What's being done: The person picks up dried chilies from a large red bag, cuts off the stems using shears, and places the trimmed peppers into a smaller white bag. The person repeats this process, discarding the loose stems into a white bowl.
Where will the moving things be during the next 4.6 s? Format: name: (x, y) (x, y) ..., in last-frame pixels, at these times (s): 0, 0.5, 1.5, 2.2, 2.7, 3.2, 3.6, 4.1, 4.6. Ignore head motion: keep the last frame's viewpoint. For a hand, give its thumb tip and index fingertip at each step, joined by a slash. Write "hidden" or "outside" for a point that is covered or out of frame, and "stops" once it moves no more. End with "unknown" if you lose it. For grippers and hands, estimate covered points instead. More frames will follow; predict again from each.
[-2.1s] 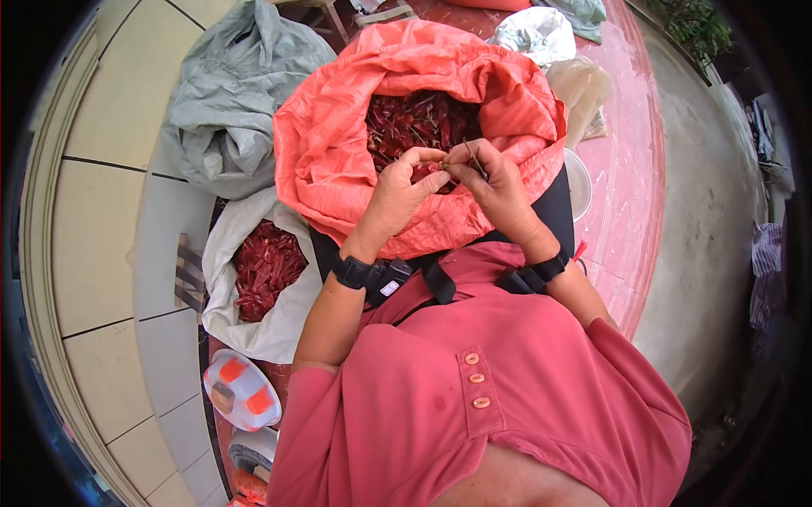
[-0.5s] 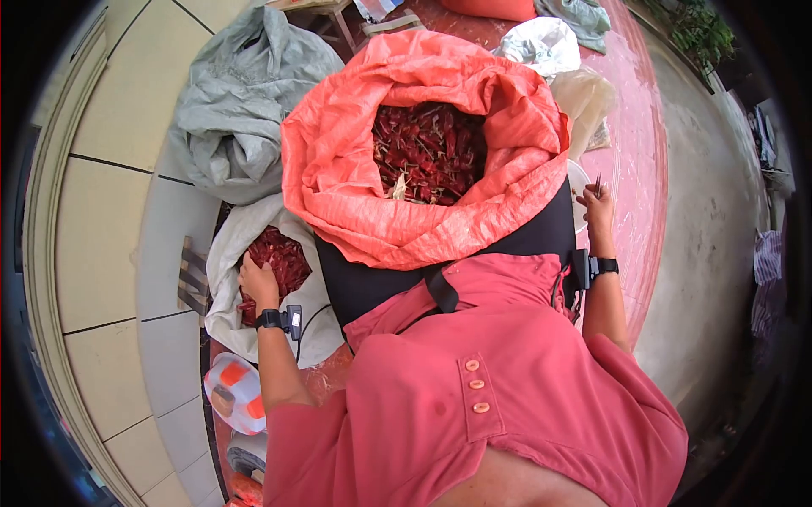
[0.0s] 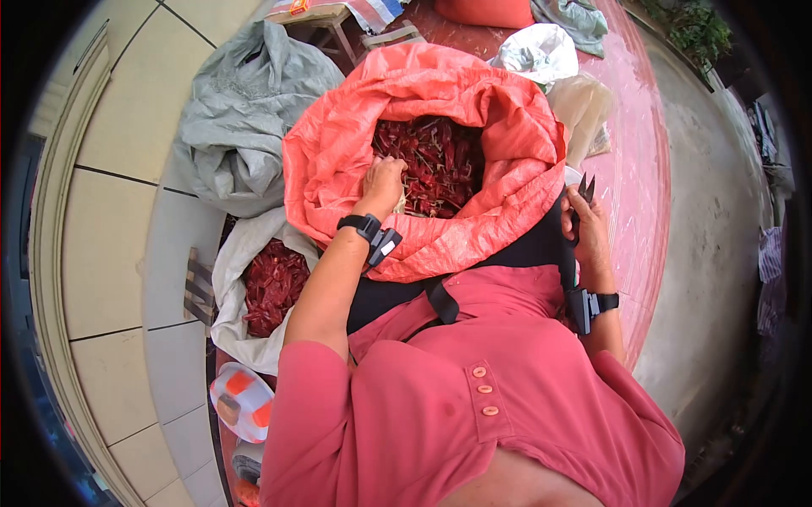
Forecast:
small metal shears: (585, 194) (552, 192) (458, 194) (461, 198) (471, 177) (600, 187) (554, 201) (551, 193) (552, 193)
left hand: (397, 172)/(403, 168) (403, 177)/(399, 163) (445, 201)/(442, 194) (440, 192)/(432, 189) (448, 204)/(438, 202) (276, 279)/(264, 271) (372, 193)/(370, 179) (423, 164)/(420, 164) (420, 180)/(400, 167)
right hand: (574, 189)/(569, 191) (534, 192)/(532, 195) (437, 196)/(439, 190) (433, 190)/(435, 185) (452, 173)/(446, 187) (585, 183)/(587, 180) (540, 196)/(530, 212) (539, 188)/(531, 200) (537, 188)/(529, 201)

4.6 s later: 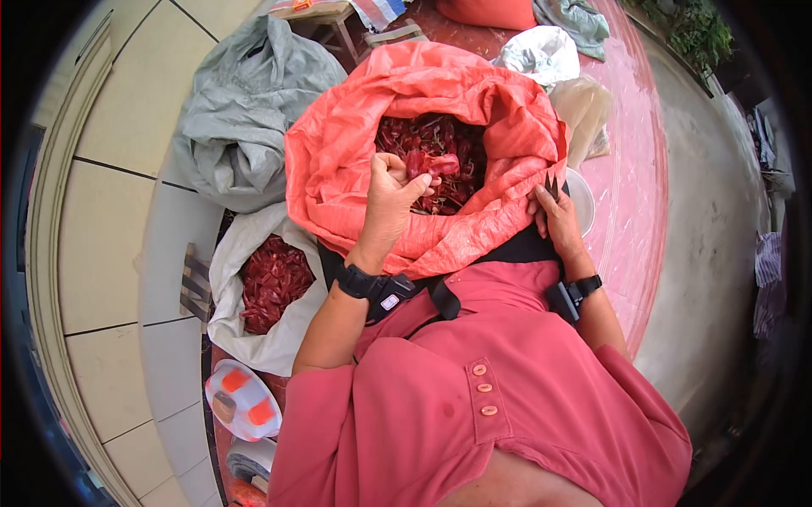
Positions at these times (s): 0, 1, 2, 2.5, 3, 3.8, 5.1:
small metal shears: (554, 191) (555, 190) (560, 190) (559, 188) (558, 187) (559, 187) (473, 177)
dried red chili: hidden hidden (436, 153) (437, 181) (265, 263) hidden hidden
left hand: (425, 176)/(405, 163) (420, 178)/(422, 163) (440, 170)/(433, 166) (429, 185)/(430, 170) (264, 266)/(252, 254) (472, 169)/(472, 161) (438, 173)/(424, 170)
right hand: (540, 187)/(531, 199) (542, 187)/(533, 197) (551, 185)/(536, 196) (550, 186)/(536, 196) (548, 185)/(535, 196) (550, 184)/(539, 195) (476, 195)/(483, 172)

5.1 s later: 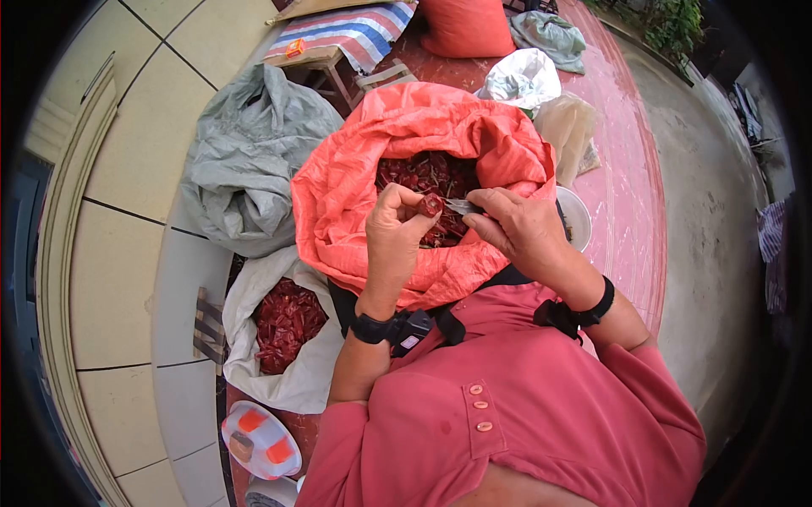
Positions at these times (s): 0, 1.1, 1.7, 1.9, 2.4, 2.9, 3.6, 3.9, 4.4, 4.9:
small metal shears: (466, 208) (455, 220) (461, 225) (462, 224) (460, 235) (449, 232) (448, 232) (450, 233) (448, 237) (447, 242)
dried red chili: (431, 205) (433, 222) (450, 224) (448, 226) (422, 221) (423, 227) (430, 227) (436, 226) (433, 232) (425, 231)
left hand: (435, 208)/(423, 207) (435, 224)/(428, 221) (454, 233)/(443, 230) (446, 230)/(443, 219) (411, 218)/(422, 203) (408, 224)/(417, 218) (417, 227)/(424, 225) (426, 228)/(431, 227) (430, 236)/(431, 217) (414, 226)/(418, 219)
right hand: (470, 223)/(474, 202) (463, 233)/(473, 214) (463, 235)/(462, 238) (463, 236)/(469, 235) (461, 249)/(475, 243) (452, 243)/(468, 237) (449, 242)/(457, 233) (451, 242)/(454, 238) (448, 242)/(453, 243) (451, 237)/(446, 257)

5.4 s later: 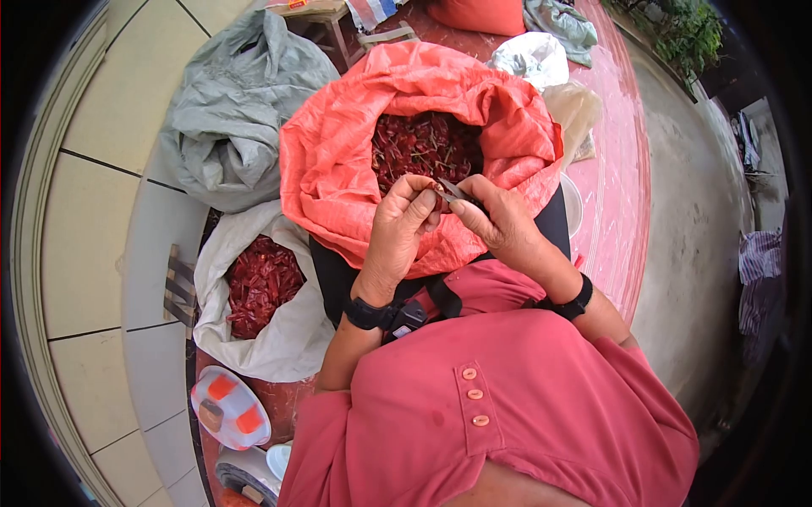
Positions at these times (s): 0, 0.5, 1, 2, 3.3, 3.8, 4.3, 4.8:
small metal shears: (455, 194) (456, 199) hidden hidden (474, 208) (542, 171) (594, 192) (556, 189)
dried red chili: (436, 198) (438, 201) (451, 215) (449, 222) (437, 212) hidden hidden hidden
left hand: (430, 192)/(434, 188) (443, 198)/(440, 197) (441, 210)/(445, 207) (441, 213)/(446, 216) (444, 212)/(438, 213) (385, 226)/(389, 231) (255, 257)/(244, 243) (448, 150)/(445, 126)
right hand: (453, 206)/(462, 200) (451, 212)/(462, 202) (466, 215)/(463, 233) (460, 219)/(462, 223) (454, 215)/(455, 210) (528, 165)/(539, 167) (585, 186)/(580, 192) (548, 186)/(539, 198)

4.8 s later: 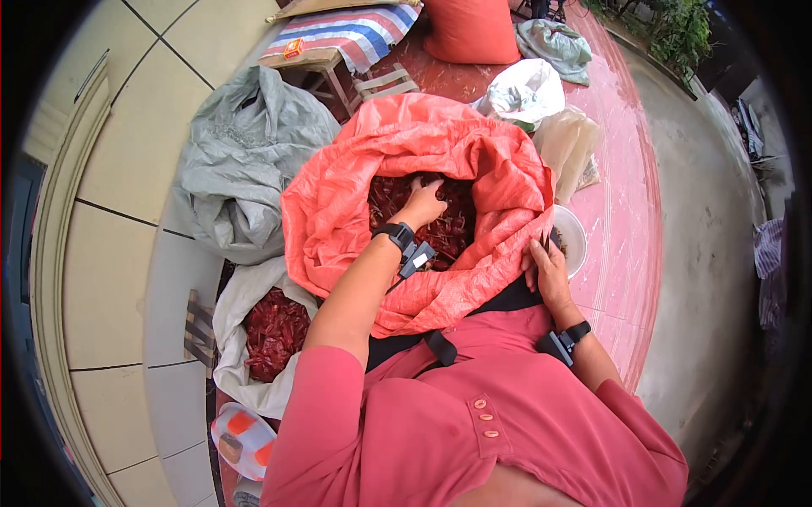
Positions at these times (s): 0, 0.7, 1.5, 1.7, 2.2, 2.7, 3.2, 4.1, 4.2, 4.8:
small metal shears: (544, 242) (523, 238) (479, 249) (476, 252) (467, 243) (466, 237) (461, 253) (586, 231) (581, 235) (542, 246)
dried red chili: hidden (427, 227) (436, 243) (437, 236) (432, 237) (439, 250) (437, 268) hidden hidden hidden
left hand: (442, 204)/(438, 180) (439, 232)/(420, 210) (449, 253)/(429, 219) (441, 241)/(426, 211) (433, 243)/(431, 232) (438, 255)/(434, 253) (431, 275)/(436, 276) (274, 331)/(266, 322) (279, 312)/(273, 301) (433, 196)/(434, 183)
right hand: (536, 241)/(527, 252) (508, 237)/(499, 235) (454, 242)/(458, 235) (452, 238)/(461, 234) (444, 241)/(446, 230) (444, 240)/(442, 241) (451, 248)/(447, 257) (574, 225)/(569, 228) (569, 227)/(559, 235) (532, 243)/(525, 254)

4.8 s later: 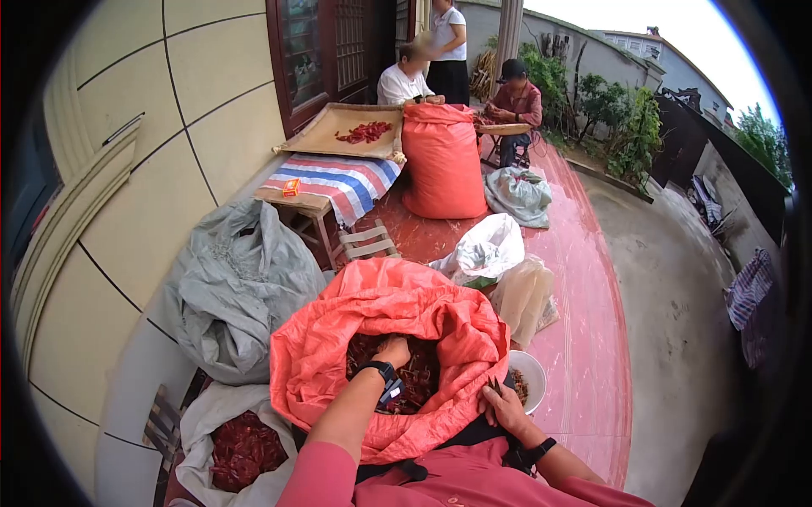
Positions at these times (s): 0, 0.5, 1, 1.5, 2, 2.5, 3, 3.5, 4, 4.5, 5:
small metal shears: (496, 389) (497, 386) (470, 369) (444, 379) (435, 397) (429, 400) (429, 398) (428, 400) (415, 416) (536, 368) (491, 390)
dried red chili: hidden hidden (397, 368) (396, 385) (397, 398) (397, 408) (392, 410) (392, 419) (379, 455) hidden hidden
left hand: (403, 350)/(404, 339) (401, 371)/(407, 364) (407, 373)/(397, 368) (409, 398)/(402, 394) (409, 411)/(397, 387) (398, 408)/(401, 402) (399, 411)/(404, 409) (396, 415)/(395, 427) (388, 466)/(392, 462) (261, 455)/(255, 449) (372, 397)/(375, 388)
right hand: (487, 388)/(481, 398) (488, 385)/(482, 395) (444, 378)/(440, 367) (414, 387)/(416, 377) (416, 395)/(416, 389) (411, 401)/(412, 396) (413, 406)/(402, 400) (407, 408)/(407, 413) (403, 425)/(411, 435) (525, 368)/(525, 369) (484, 387)/(479, 397)

